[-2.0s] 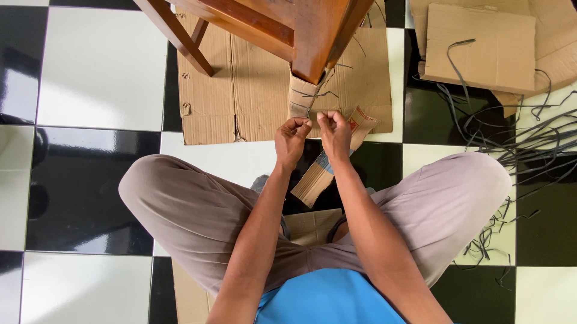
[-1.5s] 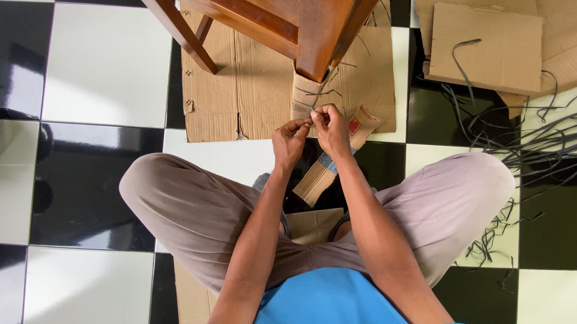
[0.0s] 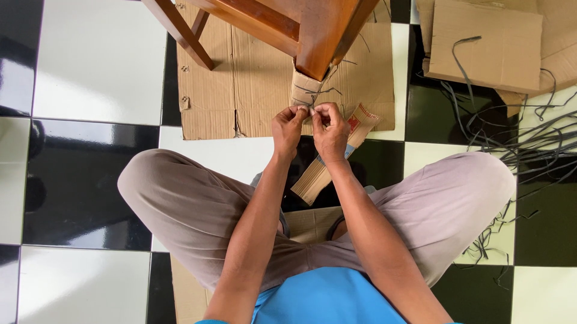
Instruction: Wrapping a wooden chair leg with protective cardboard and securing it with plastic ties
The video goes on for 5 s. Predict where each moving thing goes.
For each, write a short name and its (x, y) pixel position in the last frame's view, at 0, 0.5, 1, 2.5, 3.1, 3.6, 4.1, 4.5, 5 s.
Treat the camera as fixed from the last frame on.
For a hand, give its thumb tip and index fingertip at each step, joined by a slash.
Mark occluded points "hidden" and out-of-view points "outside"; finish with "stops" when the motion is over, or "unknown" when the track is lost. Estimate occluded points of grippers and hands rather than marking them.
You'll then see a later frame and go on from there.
short dark grey plastic tie: (310, 105) (306, 105) (307, 105) (310, 106) (311, 107) (310, 107) (315, 116) stops
left hand: (307, 110)/(309, 111) (305, 110)/(308, 111) (304, 109)/(308, 112) (296, 106)/(299, 109) (314, 111)/(314, 111) (311, 109)/(309, 112) (307, 117)/(306, 120) (341, 150)/(342, 148) (366, 182)/(366, 179)
right hand: (313, 110)/(315, 110) (313, 115)/(306, 110) (313, 112)/(306, 107) (323, 108)/(326, 107) (317, 122)/(314, 122) (316, 129)/(314, 130) (320, 144)/(318, 143) (348, 150)/(347, 149) (405, 183)/(407, 183)

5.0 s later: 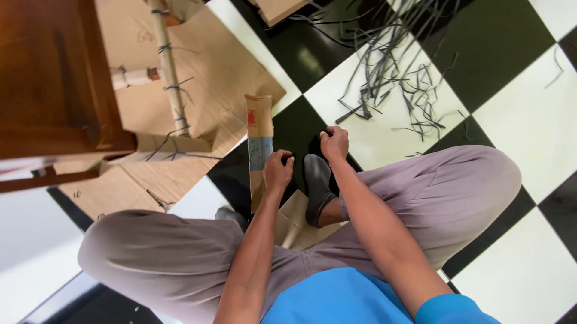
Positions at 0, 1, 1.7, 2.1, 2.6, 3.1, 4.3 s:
dark grey plastic tie: hidden (417, 88) (411, 97) (365, 101) (269, 126) (221, 150) (189, 142)
left hand: (290, 159)/(290, 155) (306, 174)/(302, 162) (308, 178)/(303, 164) (310, 174)/(305, 162) (264, 128)/(264, 129) (196, 153)/(196, 157) (186, 153)/(190, 153)
right hand: (325, 132)/(329, 129) (371, 125)/(375, 120) (392, 121)/(396, 112) (355, 113)/(352, 105) (275, 140)/(273, 132) (235, 110)/(236, 114) (204, 133)/(206, 138)

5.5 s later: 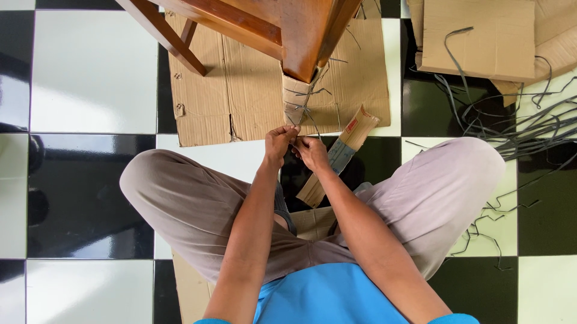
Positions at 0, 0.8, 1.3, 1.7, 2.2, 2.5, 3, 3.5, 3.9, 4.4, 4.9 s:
dark grey plastic tie: (298, 128) (299, 127) (296, 122) (296, 122) (295, 127) (297, 124) (303, 116) (305, 125) (305, 124) stops
left hand: (299, 128)/(297, 130) (296, 131)/(294, 127) (293, 123)/(293, 127) (290, 120)/(293, 119) (295, 130)/(294, 120) (296, 128)/(294, 127) (291, 125)/(290, 125) (303, 128)/(302, 129) (303, 129)/(302, 128) (298, 132)/(300, 126) (296, 126)/(298, 128)
right hand: (292, 139)/(290, 142) (299, 125)/(297, 122) (298, 128)/(296, 125) (300, 125)/(297, 123) (300, 126)/(297, 122) (303, 126)/(298, 121) (314, 118)/(319, 117) (308, 128)/(308, 130) (311, 124)/(310, 124) (304, 120)/(306, 121) (306, 124)/(301, 120)

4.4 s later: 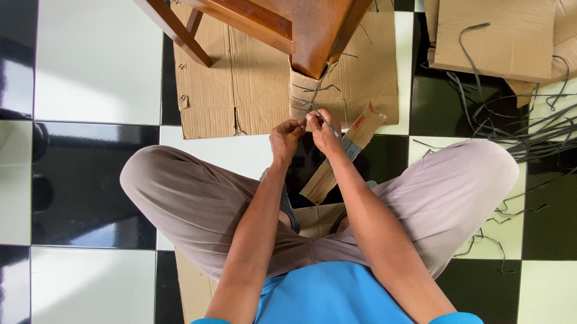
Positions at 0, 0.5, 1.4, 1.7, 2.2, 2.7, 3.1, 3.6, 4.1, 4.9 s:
left hand: (301, 128)/(303, 121) (300, 122)/(301, 124) (303, 117)/(305, 120) (303, 117)/(304, 119) (302, 117)/(305, 119) (300, 117)/(302, 119) (301, 117)/(300, 116) (294, 112)/(296, 115) (303, 119)/(304, 120) (300, 114)/(301, 116)
right hand: (308, 116)/(309, 117) (310, 120)/(305, 116) (310, 117)/(311, 114) (308, 119)/(303, 114) (311, 119)/(308, 114) (307, 120)/(304, 115) (306, 118)/(304, 114) (311, 115)/(316, 112) (308, 120)/(310, 120) (304, 130)/(302, 130)

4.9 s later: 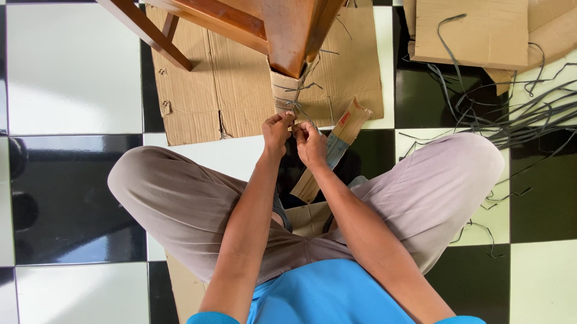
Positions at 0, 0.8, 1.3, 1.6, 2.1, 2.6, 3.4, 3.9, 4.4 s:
dark grey plastic tie: (293, 113) (307, 120) stops
thin dark grey plastic tie: hidden hidden (418, 179) (418, 179) (438, 184) (376, 150) (335, 150) (308, 127) (311, 123)
left hand: (293, 114)/(294, 115) (315, 141)/(314, 140) (357, 159)/(357, 154) (383, 178)/(385, 176) (388, 175)/(391, 174) (383, 145)/(381, 147) (295, 129)/(296, 128) (288, 120)/(284, 113) (283, 125)/(280, 129)
right hand: (297, 129)/(295, 130) (325, 145)/(322, 144) (382, 177)/(384, 175) (411, 194)/(415, 193) (439, 195)/(446, 188) (404, 156)/(396, 155) (386, 117)/(389, 129) (319, 116)/(317, 119) (320, 120)/(317, 120)

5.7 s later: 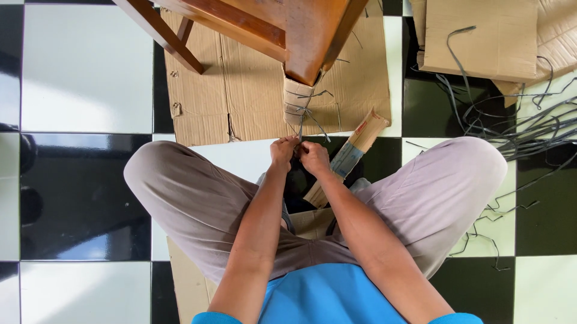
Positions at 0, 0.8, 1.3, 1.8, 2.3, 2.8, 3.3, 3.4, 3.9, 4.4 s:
left hand: (296, 138)/(295, 138) (296, 148)/(294, 143) (285, 151)/(291, 150) (291, 131)/(294, 132) (295, 141)/(298, 132) (282, 135)/(282, 135) (280, 135)/(280, 137) (283, 138)/(285, 139) (297, 143)/(301, 140) (300, 144)/(302, 142)
right hand: (300, 150)/(298, 149) (299, 135)/(297, 130) (299, 141)/(297, 139) (298, 138)/(298, 139) (299, 137)/(297, 140) (314, 129)/(313, 128) (318, 124)/(320, 123) (318, 126)/(322, 126) (297, 147)/(298, 147) (304, 131)/(303, 132)

